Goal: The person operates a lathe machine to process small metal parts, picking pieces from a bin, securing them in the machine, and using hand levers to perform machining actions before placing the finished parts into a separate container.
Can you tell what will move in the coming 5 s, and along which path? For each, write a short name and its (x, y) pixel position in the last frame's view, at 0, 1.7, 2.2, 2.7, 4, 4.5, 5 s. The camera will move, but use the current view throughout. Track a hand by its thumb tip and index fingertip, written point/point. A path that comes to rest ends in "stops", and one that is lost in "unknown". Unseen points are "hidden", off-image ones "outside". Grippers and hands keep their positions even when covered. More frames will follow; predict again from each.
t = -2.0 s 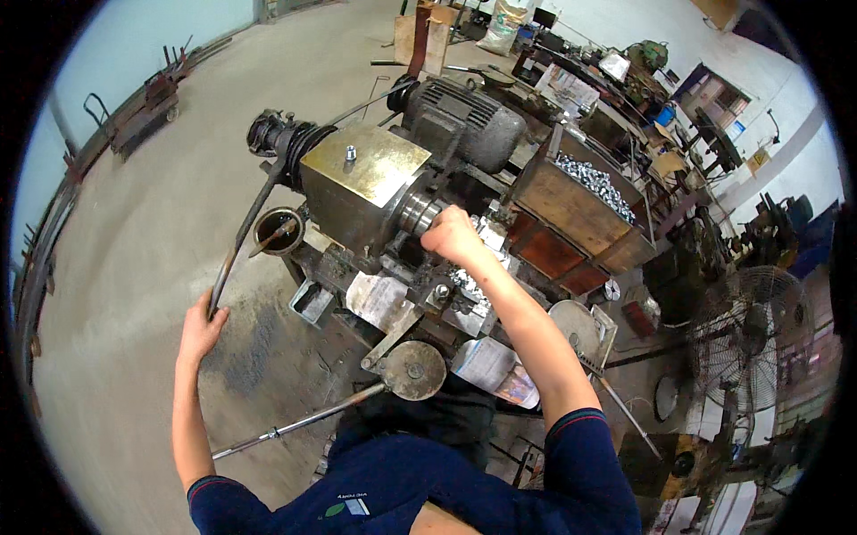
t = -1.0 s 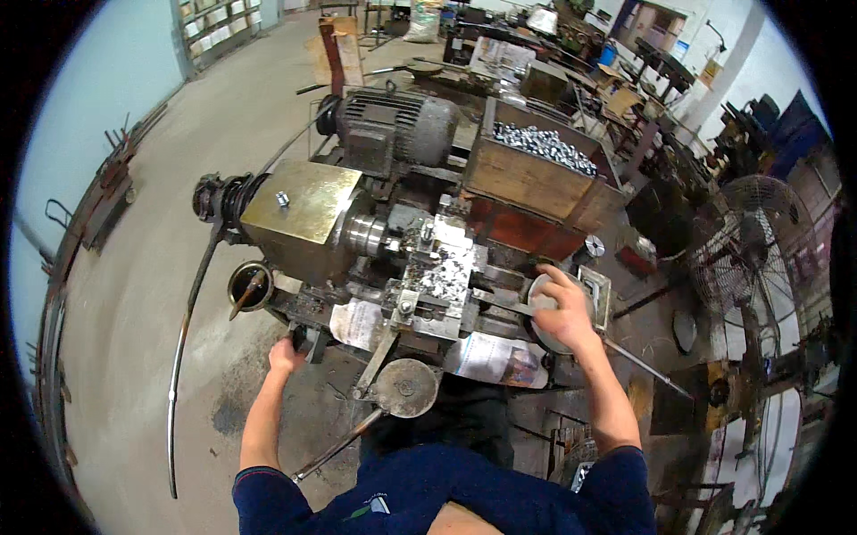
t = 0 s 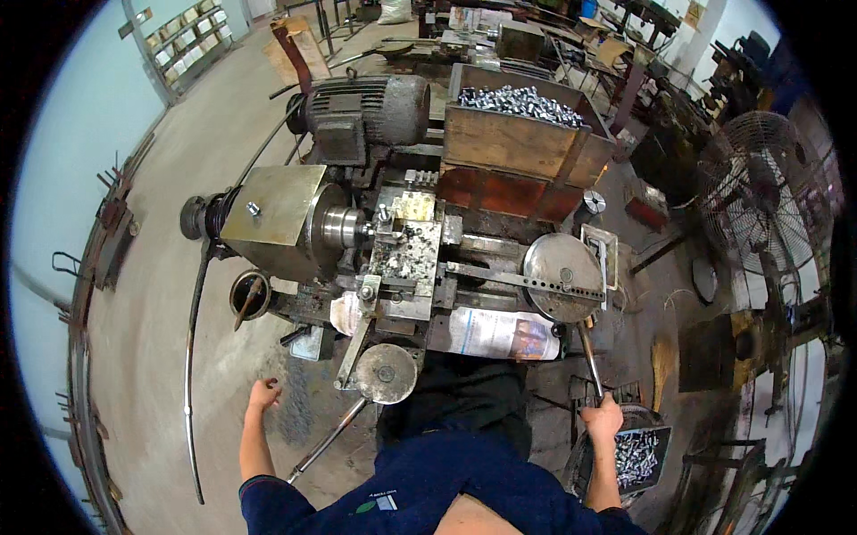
long curved metal clamping lever: (191, 341) (191, 341) (202, 337) (213, 337) (225, 280) (225, 280) (214, 325)
steel feed lever on round disc: (593, 372) (661, 336) stops
left hand: (280, 388)/(277, 381) (289, 341)/(281, 333) (204, 354)/(199, 363) (227, 360)/(224, 355) (233, 378)/(243, 357) (231, 340)/(235, 333) (216, 349)/(216, 347)
right hand: (592, 410)/(604, 402) (524, 262)/(521, 231) (373, 254)/(369, 243) (419, 201)/(420, 182) (626, 443)/(630, 447) (631, 443)/(641, 442) (601, 337)/(593, 308)

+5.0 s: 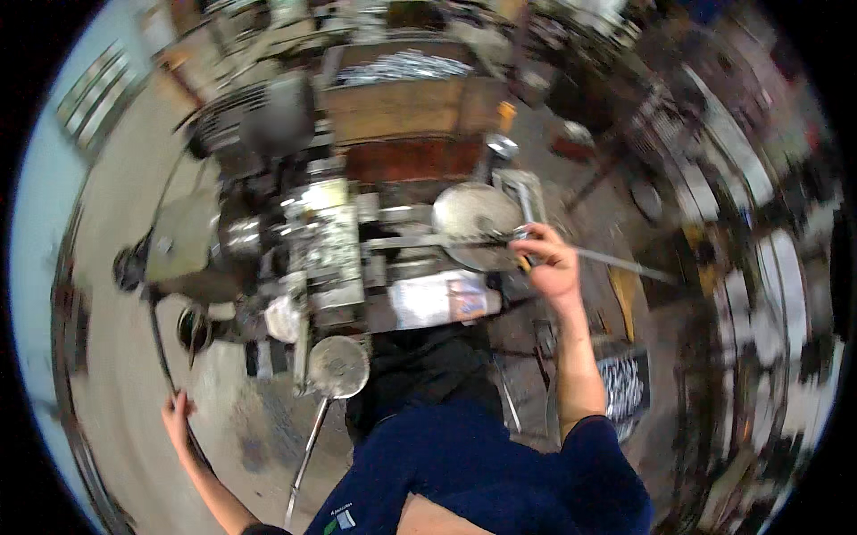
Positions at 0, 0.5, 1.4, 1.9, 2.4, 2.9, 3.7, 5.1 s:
long curved metal clamping lever: (167, 374) (165, 388) (145, 400) (153, 401) (153, 401) (153, 401) (153, 401) (168, 390)
steel feed lever on round disc: (619, 263) (619, 263) (619, 263) (619, 263) (597, 261) (542, 315) (600, 261) (599, 251)
lathe carriage with tool post: (329, 250) (329, 250) (329, 250) (329, 250) (352, 240) (328, 249) (346, 246) (328, 243)
small shiny metal part: (520, 235) (278, 228) (272, 228) (279, 231) (279, 231) (279, 231) (279, 231) (266, 234)
left hand: (181, 398)/(181, 397) (210, 435)/(199, 436) (160, 435)/(157, 429) (260, 370)/(254, 362) (245, 387)/(239, 378) (239, 400)/(235, 394) (257, 361)/(249, 366) (196, 416)/(192, 423)
right hand: (532, 276)/(515, 249) (292, 255)/(287, 242) (274, 255)/(273, 244) (472, 221)/(454, 182) (604, 273)/(610, 261) (556, 362)/(565, 354) (600, 264)/(607, 260) (287, 254)/(286, 244)

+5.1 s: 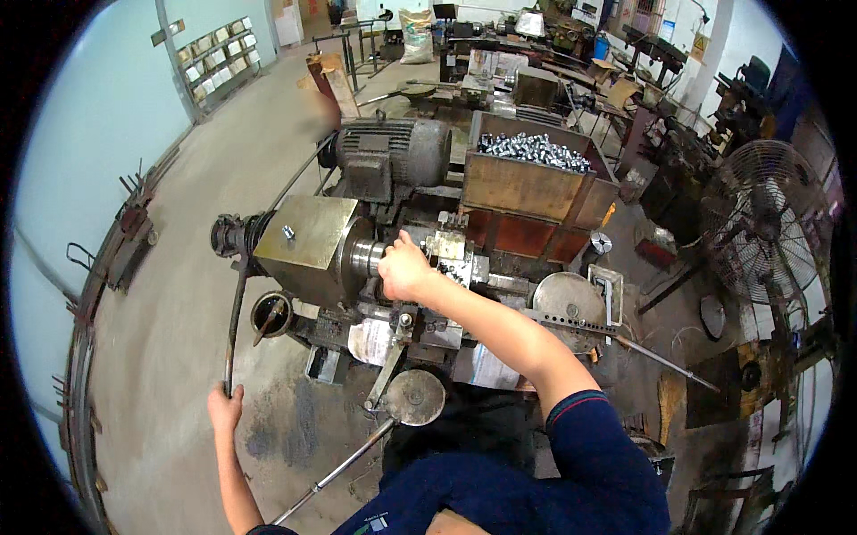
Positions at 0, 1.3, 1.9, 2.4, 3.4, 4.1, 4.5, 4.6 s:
long curved metal clamping lever: (230, 350) (241, 301) hidden hidden (237, 348) (201, 360) (212, 352) (212, 352)
small shiny metal part: hidden hidden hidden (655, 456) (394, 259) (394, 253) (397, 262) (397, 262)
left hand: (245, 384)/(236, 388) (258, 353)/(263, 352) (265, 341)/(267, 342) (237, 338)/(241, 342) (249, 402)/(237, 401) (194, 381)/(193, 378) (307, 368)/(300, 359) (324, 373)/(316, 363)
right hand: (401, 283)/(402, 275) (651, 474)/(651, 478) (635, 467)/(638, 470) (656, 460)/(654, 456) (399, 282)/(399, 270) (389, 270)/(390, 261) (512, 291)/(503, 275) (545, 300)/(537, 283)

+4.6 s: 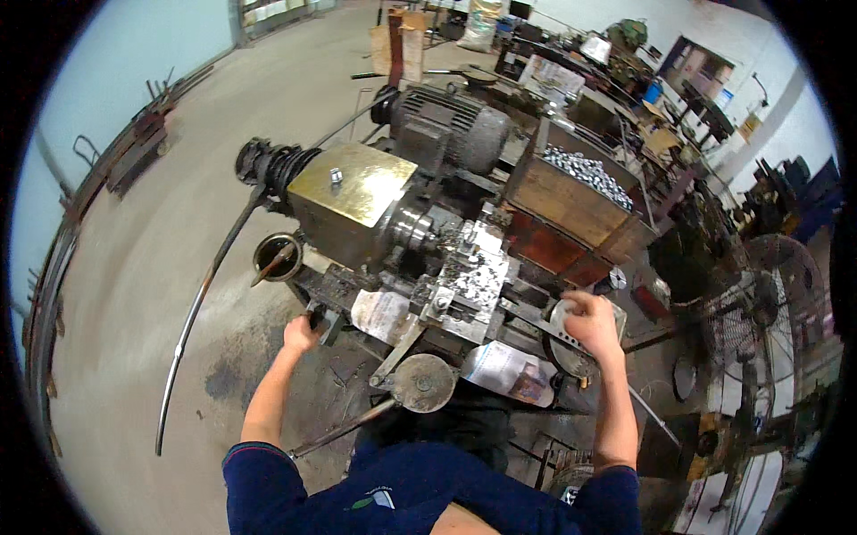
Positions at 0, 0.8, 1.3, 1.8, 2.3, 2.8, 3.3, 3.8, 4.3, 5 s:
long curved metal clamping lever: (201, 292) (201, 292) (201, 292) (201, 292) (201, 292) (201, 292) (218, 301) (230, 287) (236, 273) (248, 240)
steel feed lever on round disc: (645, 407) (591, 429) (572, 429) (619, 415) (641, 404) (650, 411) stops
lathe carriage with tool post: (469, 281) (447, 276) (447, 275) (443, 277) (448, 280) (474, 282) stops
small shiny metal part: (434, 242) (434, 242) (434, 242) (434, 242) (434, 242) (434, 242) (436, 234) (513, 206) hidden hidden
left hand: (313, 330)/(307, 318) (266, 361)/(265, 353) (287, 331)/(286, 323) (312, 320)/(301, 312) (311, 325)/(300, 317) (274, 300)/(268, 306) (224, 321)/(209, 328) (237, 321)/(239, 315) (237, 313)/(236, 307) (242, 288)/(243, 280)
right hand: (572, 319)/(567, 301) (587, 459)/(597, 454) (556, 470)/(566, 466) (620, 429)/(627, 429) (631, 404)/(641, 398) (536, 303)/(537, 274) (438, 259)/(441, 249) (519, 227)/(518, 220) (588, 240)/(590, 214) (604, 509)/(604, 510)

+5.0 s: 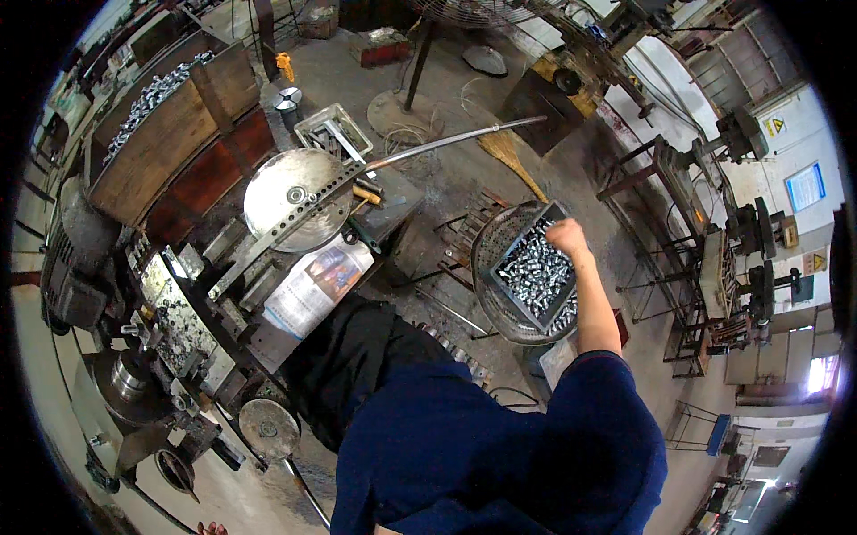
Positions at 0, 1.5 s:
long curved metal clamping lever: (161, 511) (194, 524)
right hand: (551, 234)/(553, 232) (521, 205)/(511, 201)

